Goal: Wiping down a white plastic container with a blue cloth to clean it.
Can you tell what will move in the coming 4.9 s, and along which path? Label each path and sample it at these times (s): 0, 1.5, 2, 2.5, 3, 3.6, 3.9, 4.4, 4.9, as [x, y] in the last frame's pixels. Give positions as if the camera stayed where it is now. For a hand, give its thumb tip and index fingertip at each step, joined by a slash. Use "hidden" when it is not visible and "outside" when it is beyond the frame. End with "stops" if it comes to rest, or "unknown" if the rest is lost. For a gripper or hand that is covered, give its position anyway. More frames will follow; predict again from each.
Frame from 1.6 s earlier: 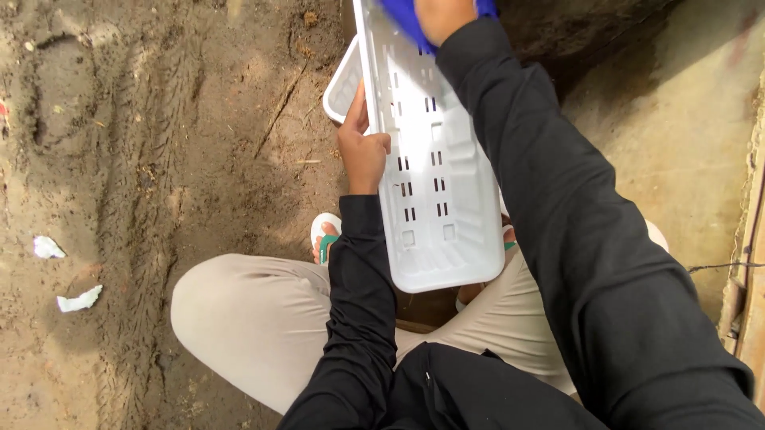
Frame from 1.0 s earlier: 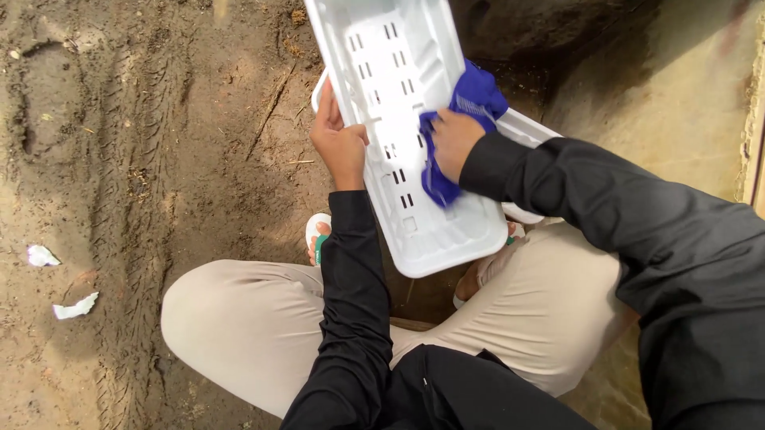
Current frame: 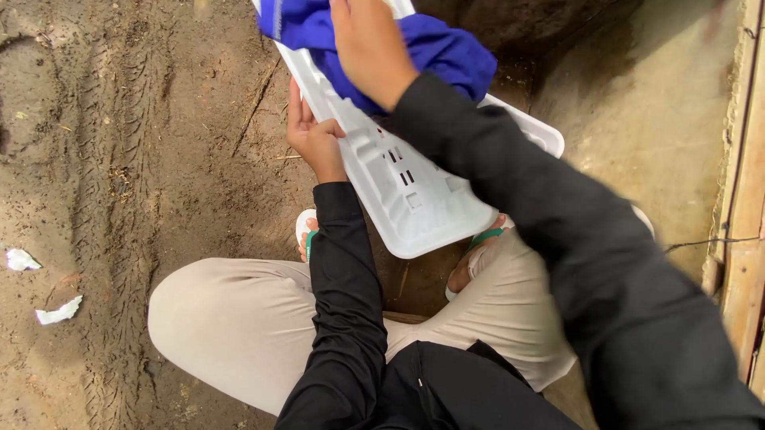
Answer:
white slotted plastic container: [373, 119] [377, 101] [385, 98] [390, 109] [391, 109] [361, 94] [357, 99] [372, 100] [399, 101]
blue cloth: hidden [432, 96] [433, 95] [437, 96] [441, 100] [409, 87] [416, 88] [427, 100] [459, 100]
left hand: [335, 133]/[293, 79] [335, 124]/[300, 68] [341, 123]/[308, 72] [347, 129]/[321, 82] [347, 130]/[321, 83] [318, 123]/[280, 71] [316, 119]/[275, 63] [331, 121]/[298, 67] [357, 129]/[329, 77]

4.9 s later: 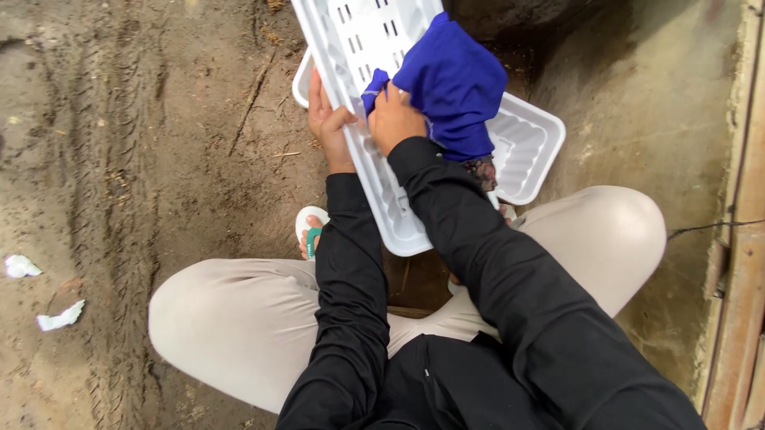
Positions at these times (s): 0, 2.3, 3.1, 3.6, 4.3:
white slotted plastic container: [388, 90] [333, 64] [308, 41] [328, 32] [354, 26]
blue cloth: [449, 86] [387, 29] [429, 76] [449, 83] [454, 85]
left hand: [347, 120]/[316, 67] [315, 104]/[248, 63] [285, 83]/[214, 45] [300, 80]/[228, 28] [317, 67]/[256, 25]
right hand: [374, 111]/[383, 95] [386, 10]/outside [381, 59]/[386, 58] [378, 102]/[372, 92] [376, 90]/[359, 69]

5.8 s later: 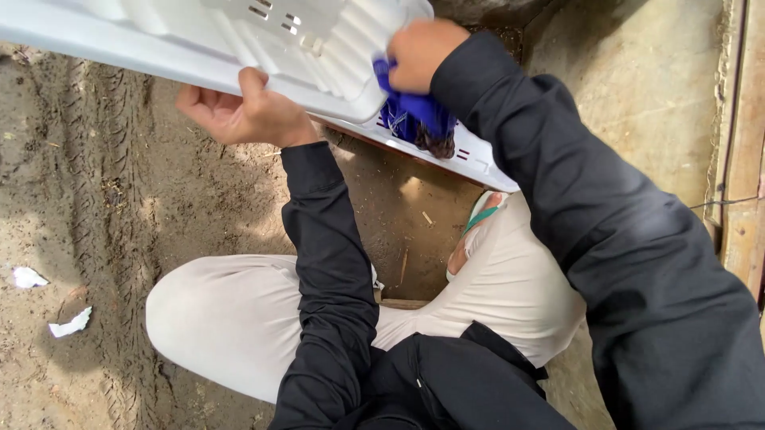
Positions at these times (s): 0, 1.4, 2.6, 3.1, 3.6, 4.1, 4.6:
white slotted plastic container: [221, 30] [252, 40] [282, 73] [301, 64] [308, 62] [323, 81] [332, 98]
blue cloth: [416, 107] [450, 86] [425, 58] [432, 73] [439, 80] [420, 85] [419, 81]
left hand: [250, 77]/[198, 67] [300, 108]/[259, 101] [272, 105]/[255, 88] [287, 97]/[272, 97] [301, 79]/[276, 49] [283, 92]/[273, 66] [295, 110]/[302, 108]
right hand: [397, 72]/[407, 64] [394, 72]/[401, 62] [372, 82]/[376, 47] [367, 98]/[356, 74] [357, 114]/[340, 93] [325, 138]/[300, 112] [348, 128]/[309, 105]

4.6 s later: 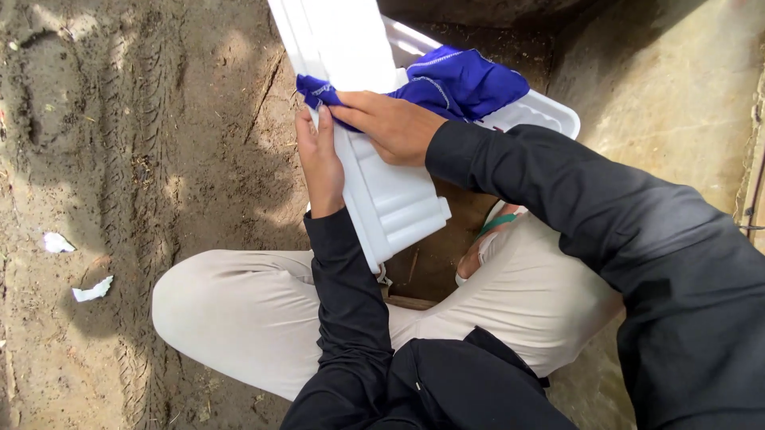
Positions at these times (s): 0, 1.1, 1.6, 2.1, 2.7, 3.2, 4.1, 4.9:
white slotted plastic container: [359, 102] [387, 120] [361, 112] [387, 132] [395, 130] [379, 118] [261, 56] [239, 37]
blue cloth: [448, 87] [397, 52] [414, 76] [361, 31] [391, 50] [362, 27] [340, 52] [353, 77]
left hand: [322, 113]/[329, 110] [350, 122]/[361, 106] [299, 77]/[307, 71] [334, 101]/[348, 92] [338, 114]/[345, 90] [317, 117]/[321, 93] [247, 84]/[256, 67] [191, 77]/[198, 54]
right hand: [373, 132]/[336, 108] [381, 9]/outside [353, 110]/[344, 88] [372, 25]/[378, 22] [348, 72]/[335, 37] [364, 9]/outside [364, 69]/[341, 42] [364, 93]/[340, 71]

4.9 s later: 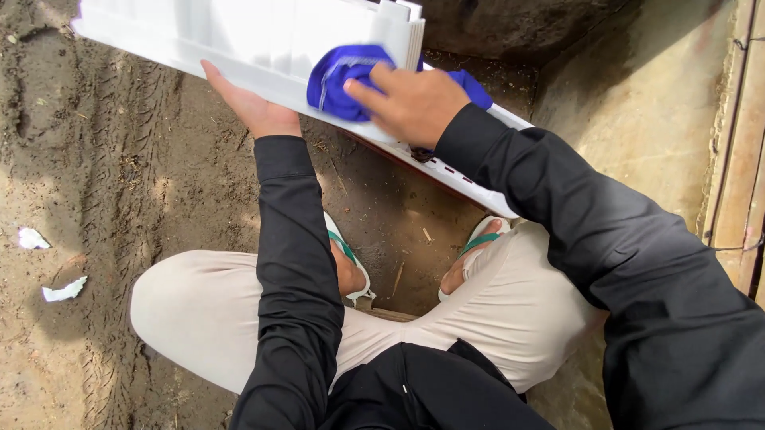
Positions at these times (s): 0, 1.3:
white slotted plastic container: [257, 42] [329, 54]
blue cloth: [365, 84] [434, 89]
left hand: [209, 72]/[216, 54] [331, 61]/[280, 60]
right hand: [373, 99]/[353, 77] [431, 52]/[445, 58]

